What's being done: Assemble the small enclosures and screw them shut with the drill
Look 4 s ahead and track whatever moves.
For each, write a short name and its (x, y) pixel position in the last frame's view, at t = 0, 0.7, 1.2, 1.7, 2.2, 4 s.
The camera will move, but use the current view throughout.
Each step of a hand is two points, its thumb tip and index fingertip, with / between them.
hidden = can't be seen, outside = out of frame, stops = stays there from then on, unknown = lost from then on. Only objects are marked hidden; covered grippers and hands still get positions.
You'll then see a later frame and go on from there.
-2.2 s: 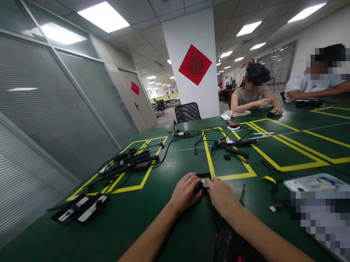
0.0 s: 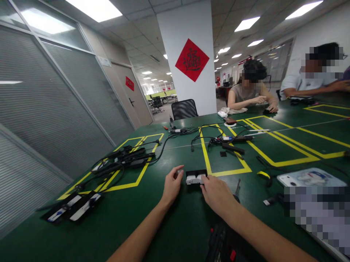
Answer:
black plastic enclosure: (196, 175) (197, 175) (197, 176) (195, 175) (195, 173) outside
white labelled module: (195, 179) (190, 183) (193, 181) (196, 179) (195, 177) (188, 190)
left hand: (183, 171)/(184, 167) (197, 180)/(199, 179) (197, 182)/(200, 180) (189, 184)/(195, 171) (191, 180)/(195, 175) (149, 216)/(142, 191)
right hand: (203, 185)/(202, 182) (195, 176)/(190, 181) (201, 174)/(197, 178) (209, 175)/(201, 169) (208, 179)/(205, 175) (197, 190)/(196, 190)

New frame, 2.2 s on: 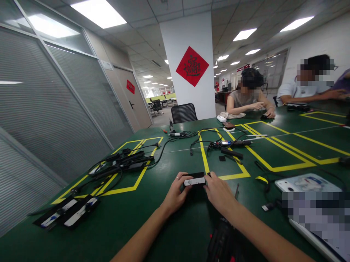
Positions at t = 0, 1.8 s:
black plastic enclosure: (195, 178) outside
white labelled module: (195, 182) (187, 195)
left hand: (190, 185)/(194, 180) (148, 221)/(141, 196)
right hand: (208, 184)/(205, 179) (197, 194)/(195, 195)

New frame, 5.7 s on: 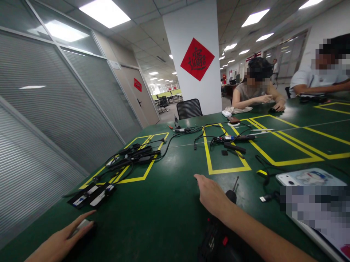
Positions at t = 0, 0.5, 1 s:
right hand: (206, 188)/(194, 176) (207, 189)/(195, 176) (195, 186)/(190, 183)

